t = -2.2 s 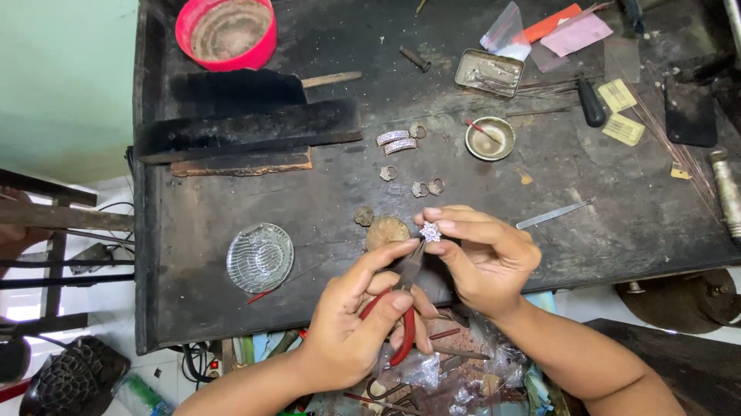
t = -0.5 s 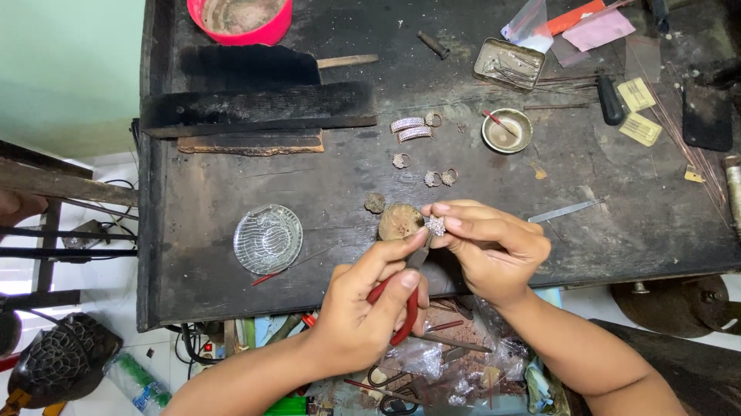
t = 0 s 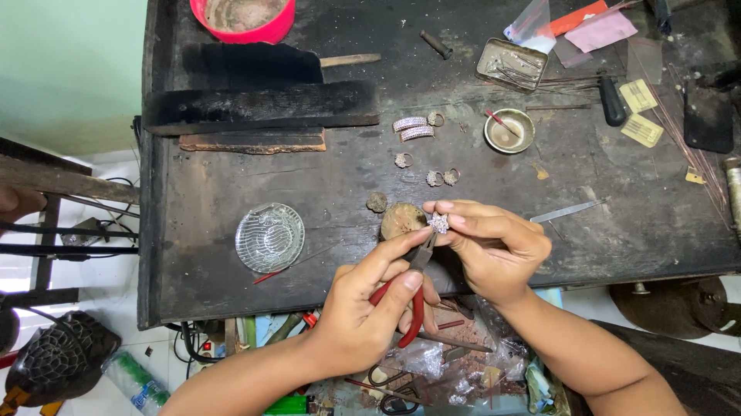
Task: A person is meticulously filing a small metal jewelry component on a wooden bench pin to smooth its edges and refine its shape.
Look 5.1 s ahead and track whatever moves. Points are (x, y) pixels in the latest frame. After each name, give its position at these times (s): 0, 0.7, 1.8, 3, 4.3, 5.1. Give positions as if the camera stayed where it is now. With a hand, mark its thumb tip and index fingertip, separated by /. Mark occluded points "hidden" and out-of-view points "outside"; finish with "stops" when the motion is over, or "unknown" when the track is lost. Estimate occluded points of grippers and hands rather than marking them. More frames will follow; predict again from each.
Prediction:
jewelled flower-shaped ring: (439, 223) (435, 222) (435, 221) (442, 222) (413, 244) (410, 242)
red-handled pliers: (410, 285) (406, 284) (406, 281) (406, 359) stops
metal nail clipper with green lever: hidden hidden hidden (379, 263) (373, 235) (370, 231)
left hand: (416, 279)/(430, 231) (409, 274)/(426, 231) (409, 268)/(423, 240) (354, 290)/(376, 279) (378, 257)/(359, 209) (375, 250)/(360, 213)
right hand: (437, 232)/(451, 226) (434, 235)/(448, 228) (431, 233)/(449, 229) (441, 238)/(452, 215) (414, 254)/(424, 237) (409, 249)/(420, 236)

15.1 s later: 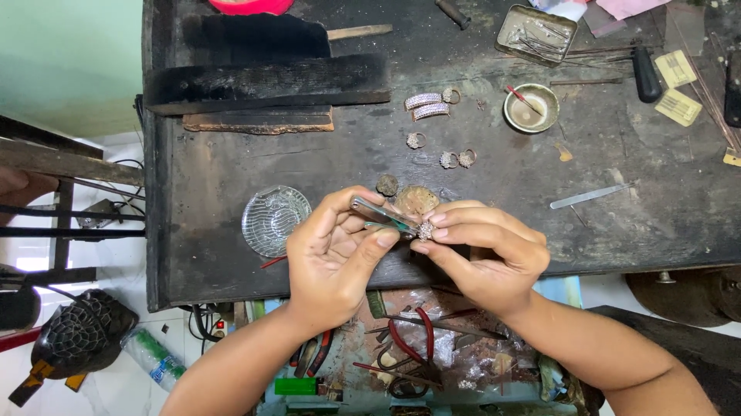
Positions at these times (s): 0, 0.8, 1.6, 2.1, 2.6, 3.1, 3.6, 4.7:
jewelled flower-shaped ring: (425, 231) (424, 232) (432, 233) (435, 234) (434, 241) (435, 241) (435, 240) (447, 186)
metal nail clipper with green lever: (384, 216) (385, 218) (384, 220) (384, 225) (393, 260) (393, 251) (393, 251) (344, 348)
left hand: (389, 234)/(380, 201) (389, 233)/(382, 204) (384, 236)/(376, 199) (388, 251)/(376, 204) (395, 276)/(390, 245) (392, 270)/(389, 238) (396, 263)/(389, 239) (327, 372)/(362, 334)
right hand: (413, 246)/(438, 237) (412, 246)/(436, 239) (431, 244)/(450, 231) (426, 248)/(451, 233) (428, 255)/(446, 253) (427, 258)/(449, 252) (427, 257)/(446, 252) (441, 190)/(446, 177)

